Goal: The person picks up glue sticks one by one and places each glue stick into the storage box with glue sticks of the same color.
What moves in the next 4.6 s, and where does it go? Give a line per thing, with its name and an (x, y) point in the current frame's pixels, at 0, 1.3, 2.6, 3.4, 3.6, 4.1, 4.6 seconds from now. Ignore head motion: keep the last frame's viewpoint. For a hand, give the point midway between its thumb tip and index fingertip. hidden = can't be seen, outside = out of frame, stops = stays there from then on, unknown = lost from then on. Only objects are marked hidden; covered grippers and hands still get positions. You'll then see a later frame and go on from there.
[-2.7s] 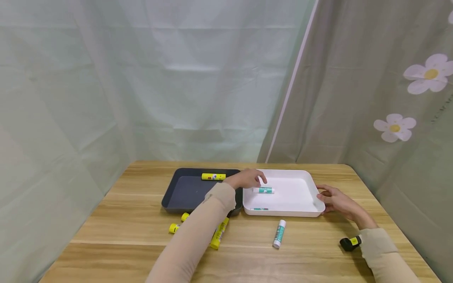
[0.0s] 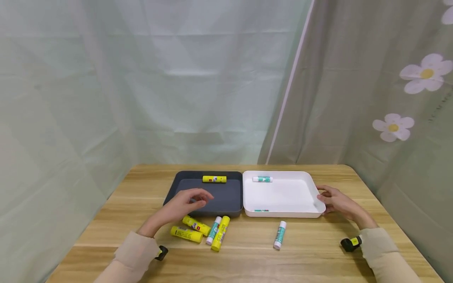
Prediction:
yellow glue stick: (186, 233) (186, 233) (186, 239) (187, 234) (187, 234) (191, 224) (196, 208)

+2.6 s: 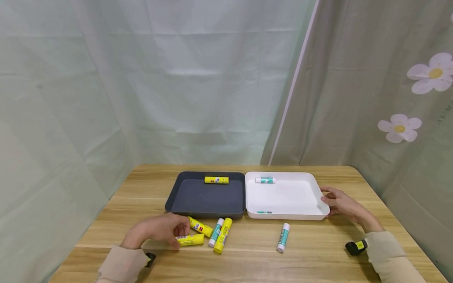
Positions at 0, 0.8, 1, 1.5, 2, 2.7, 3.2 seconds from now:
yellow glue stick: (188, 241) (189, 236) (189, 236) (193, 226) (198, 210) (203, 200) (206, 190)
left hand: (174, 244) (177, 238) (179, 236) (182, 226) (187, 211) (193, 201) (196, 192)

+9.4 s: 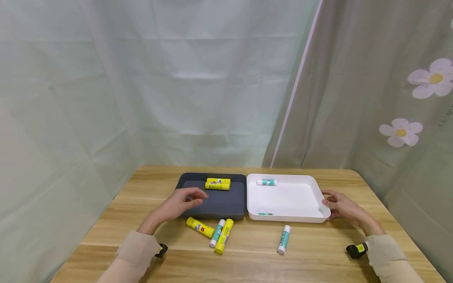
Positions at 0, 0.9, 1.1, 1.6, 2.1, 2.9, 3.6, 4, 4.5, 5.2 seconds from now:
yellow glue stick: (200, 227) (200, 227) (200, 227) (199, 227) (198, 229) (197, 230) (197, 229) (198, 229) (201, 219) (206, 205)
left hand: (197, 201) (192, 221) (192, 225) (192, 231) (190, 234) (188, 234) (188, 232) (189, 231) (190, 221) (194, 206)

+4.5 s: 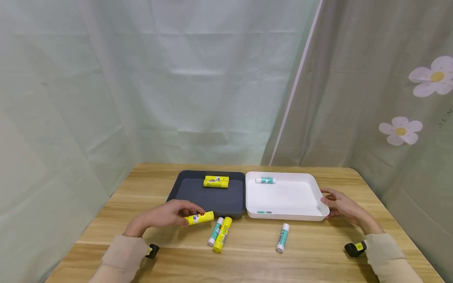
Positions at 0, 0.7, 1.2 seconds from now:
yellow glue stick: (199, 218) (204, 203) (208, 193)
left hand: (188, 219) (193, 205) (198, 194)

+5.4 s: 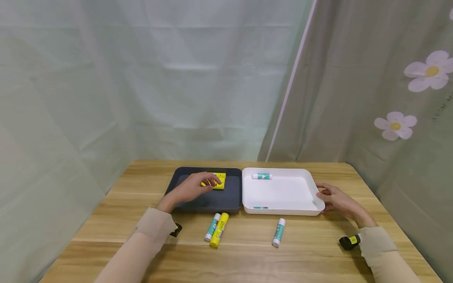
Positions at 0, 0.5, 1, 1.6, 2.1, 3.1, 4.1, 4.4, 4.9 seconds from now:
white and teal glue stick: (212, 227) (212, 227) (212, 227) (212, 227) (213, 227) (207, 223) (203, 224) (202, 224) (206, 218)

